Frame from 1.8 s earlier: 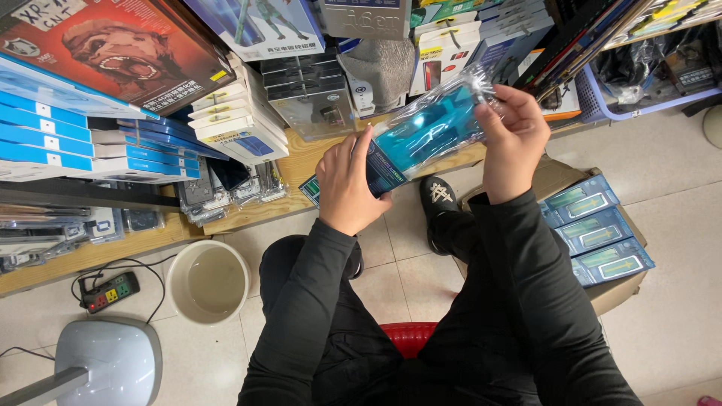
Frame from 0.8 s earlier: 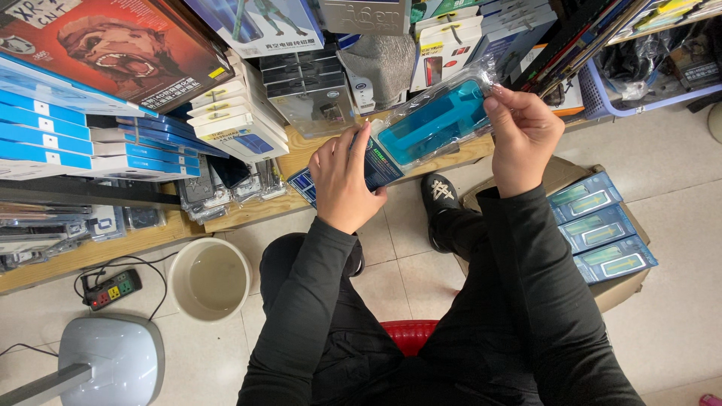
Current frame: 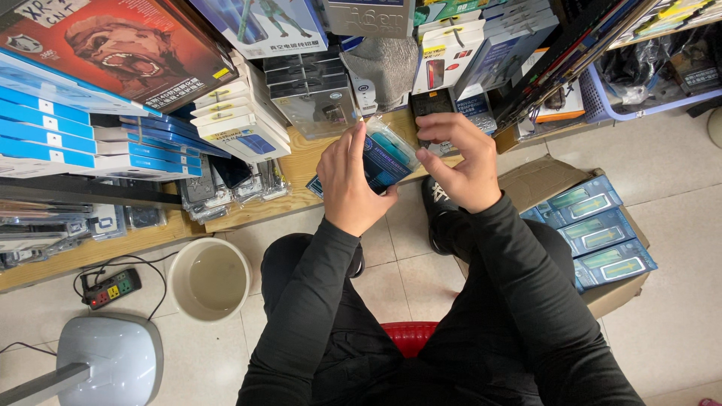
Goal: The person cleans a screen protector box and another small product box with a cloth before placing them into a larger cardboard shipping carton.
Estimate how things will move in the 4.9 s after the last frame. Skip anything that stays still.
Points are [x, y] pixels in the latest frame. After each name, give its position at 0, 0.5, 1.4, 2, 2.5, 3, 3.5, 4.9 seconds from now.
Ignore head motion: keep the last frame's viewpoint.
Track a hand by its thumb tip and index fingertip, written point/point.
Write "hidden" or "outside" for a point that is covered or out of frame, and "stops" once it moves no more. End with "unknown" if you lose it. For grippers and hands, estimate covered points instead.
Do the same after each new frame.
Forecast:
dark blue screen protector box: [372, 166] [379, 164] [376, 160] [375, 159] [375, 161] [375, 163] [388, 162] [652, 363]
left hand: [390, 186]/[363, 123] [394, 186]/[368, 124] [395, 184]/[354, 124] [397, 182]/[354, 128] [398, 182]/[367, 133] [398, 180]/[371, 130] [399, 180]/[374, 137] [496, 254]/[510, 232]
right hand: [416, 145]/[419, 136] [406, 153]/[398, 148] [413, 158]/[406, 139] [410, 159]/[405, 152] [407, 156]/[410, 154] [397, 169]/[399, 159] [394, 169]/[395, 156] [564, 339]/[572, 338]

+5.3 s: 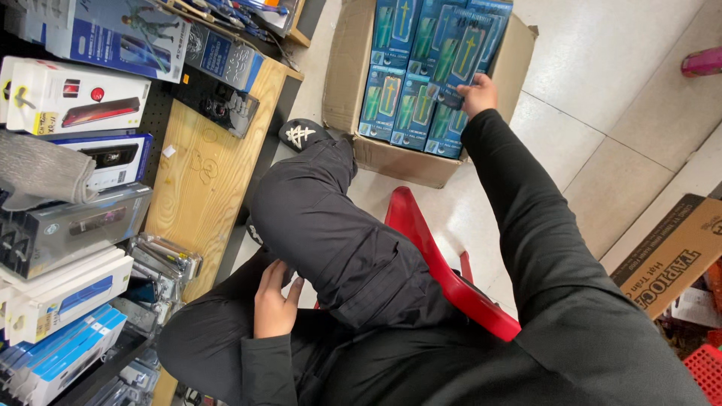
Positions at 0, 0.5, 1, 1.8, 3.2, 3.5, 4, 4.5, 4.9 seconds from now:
dark blue screen protector box: [463, 59] [444, 23] [409, 58] stops
gray cleaning cloth: [43, 169] [43, 169] [43, 169] [43, 169] [139, 239] [120, 258] [127, 249] [141, 248] [158, 281]
left hand: [298, 280]/[288, 260] [286, 266]/[282, 248] [288, 289]/[278, 273] [268, 295]/[267, 272] [73, 287]/[64, 267] [53, 308]/[45, 307] [76, 288]/[68, 289] [96, 288]/[78, 289] [107, 306]/[113, 313]
right hand: [458, 86]/[463, 79] [453, 61]/[470, 46] [407, 164]/[413, 149] [143, 114]/[143, 103] [87, 266]/[60, 254] [66, 280]/[43, 267] [73, 265]/[64, 258] [90, 261]/[75, 256] [102, 312]/[68, 291]

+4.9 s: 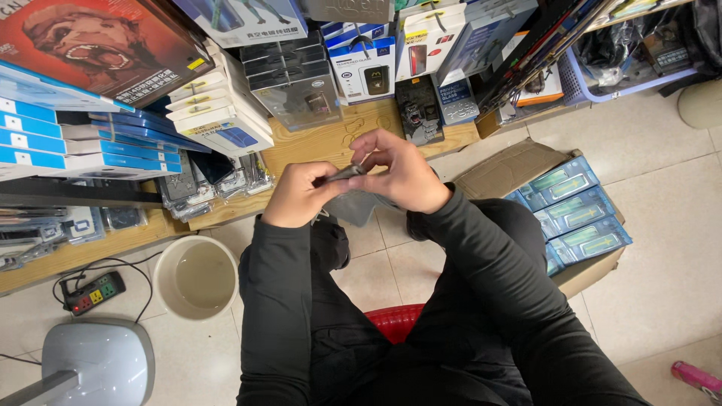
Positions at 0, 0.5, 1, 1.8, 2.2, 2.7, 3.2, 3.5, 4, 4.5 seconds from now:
gray cleaning cloth: [354, 194] [339, 219] [377, 117] [396, 112] [409, 106] [414, 97] [431, 90] [426, 92] [404, 96] [359, 138]
silver privacy tempered glass box: [456, 98] [456, 98] [456, 98] [456, 98] [465, 98] [456, 123] [405, 171] [388, 122] [342, 153] [354, 168]
left hand: [355, 183]/[343, 190] [350, 184]/[341, 184] [318, 153]/[317, 148] [451, 121]/[433, 124] [455, 114]/[444, 123] [462, 140]/[451, 142] [403, 219]/[398, 212] [385, 190]/[374, 125] [312, 138]/[345, 121] [330, 140]/[358, 124]
right hand: [353, 184]/[353, 148] [329, 207]/[320, 199] [384, 117]/[372, 132] [442, 96]/[409, 104] [461, 96]/[429, 103] [456, 66]/[431, 84] [435, 97]/[426, 100] [421, 89]/[412, 72] [384, 116]/[394, 87] [334, 195]/[326, 121]

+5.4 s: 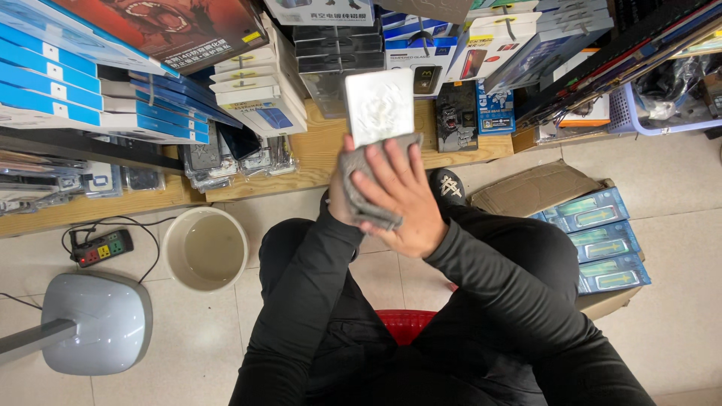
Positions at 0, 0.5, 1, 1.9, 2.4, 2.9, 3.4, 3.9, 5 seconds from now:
gray cleaning cloth: [378, 180] [477, 102] [377, 179] [350, 208] [367, 187] [477, 116] [470, 163] [452, 189] [411, 171]
silver privacy tempered glass box: [381, 144] [423, 180] [382, 150] [333, 139] [364, 137] [413, 174] [432, 206] [419, 195] [354, 139]
left hand: [329, 129]/[371, 111] [407, 160]/[430, 129] [327, 131]/[367, 111] [288, 128]/[335, 103] [326, 125]/[380, 120] [412, 181]/[411, 126] [429, 248]/[440, 177] [430, 237]/[435, 167] [317, 129]/[336, 127]
right hand: [358, 230]/[350, 174] [500, 92]/[499, 89] [354, 228]/[349, 173] [342, 267]/[323, 216] [354, 237]/[344, 184] [512, 127]/[496, 108] [505, 206]/[450, 156] [488, 243]/[438, 195] [418, 189]/[394, 148]

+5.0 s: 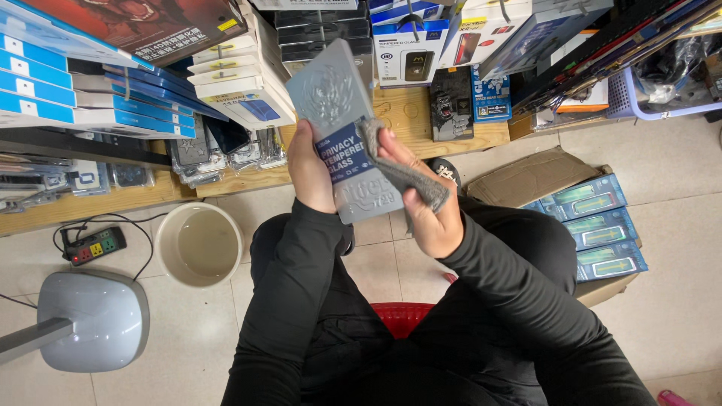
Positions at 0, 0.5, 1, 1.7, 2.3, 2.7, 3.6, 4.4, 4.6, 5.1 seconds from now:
gray cleaning cloth: [400, 169] [399, 194] [432, 141] [414, 201] [401, 176] [396, 155] [381, 169] [437, 120] [368, 189] [420, 132]
silver privacy tempered glass box: [344, 133] [349, 138] [385, 157] [308, 114] [311, 117] [402, 153] [383, 142] [410, 179] [363, 142] [397, 181]
left hand: [304, 123]/[325, 120] [309, 116]/[331, 125] [346, 132]/[364, 142] [270, 121]/[303, 89] [279, 122]/[305, 88] [368, 144]/[397, 120] [353, 133]/[386, 118] [400, 165]/[399, 123] [369, 143]/[368, 104] [388, 151]/[372, 117]
right hand: [408, 189]/[383, 145] [410, 222]/[382, 174] [437, 174]/[417, 119] [431, 217]/[392, 171] [416, 219]/[391, 170] [375, 203]/[374, 136] [360, 214]/[358, 153] [444, 167]/[429, 102] [383, 248]/[348, 191] [427, 178]/[407, 112]

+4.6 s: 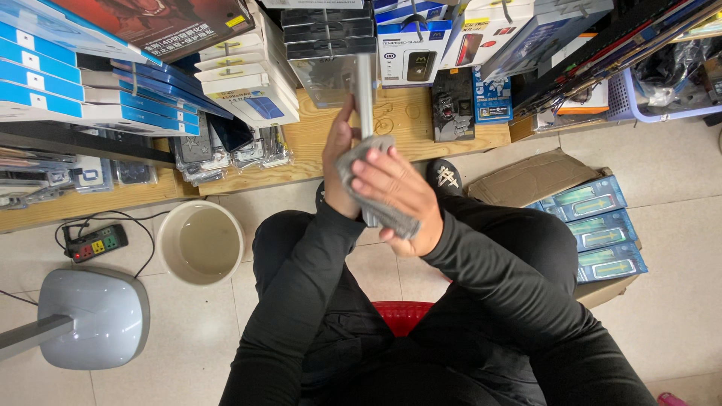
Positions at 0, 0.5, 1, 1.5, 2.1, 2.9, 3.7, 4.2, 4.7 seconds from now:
gray cleaning cloth: [372, 183] [424, 126] [362, 204] [358, 200] [371, 192] [384, 196] [368, 188] [450, 133] [489, 93]
silver privacy tempered glass box: [367, 138] [400, 177] [338, 125] [319, 145] [339, 145] [315, 135] [361, 116] [418, 188] [415, 170]
left hand: [374, 137]/[372, 100] [391, 146]/[375, 114] [324, 118]/[322, 95] [288, 137]/[341, 118] [306, 131]/[376, 117] [290, 142]/[315, 114] [318, 134]/[343, 100] [414, 175]/[448, 152] [384, 163]/[434, 156]
right hand: [386, 241]/[352, 185] [430, 171]/[410, 107] [374, 250]/[341, 201] [366, 259]/[336, 209] [359, 255]/[343, 203] [384, 242]/[372, 175] [348, 244]/[334, 194] [431, 177]/[447, 108] [520, 89]/[520, 80]

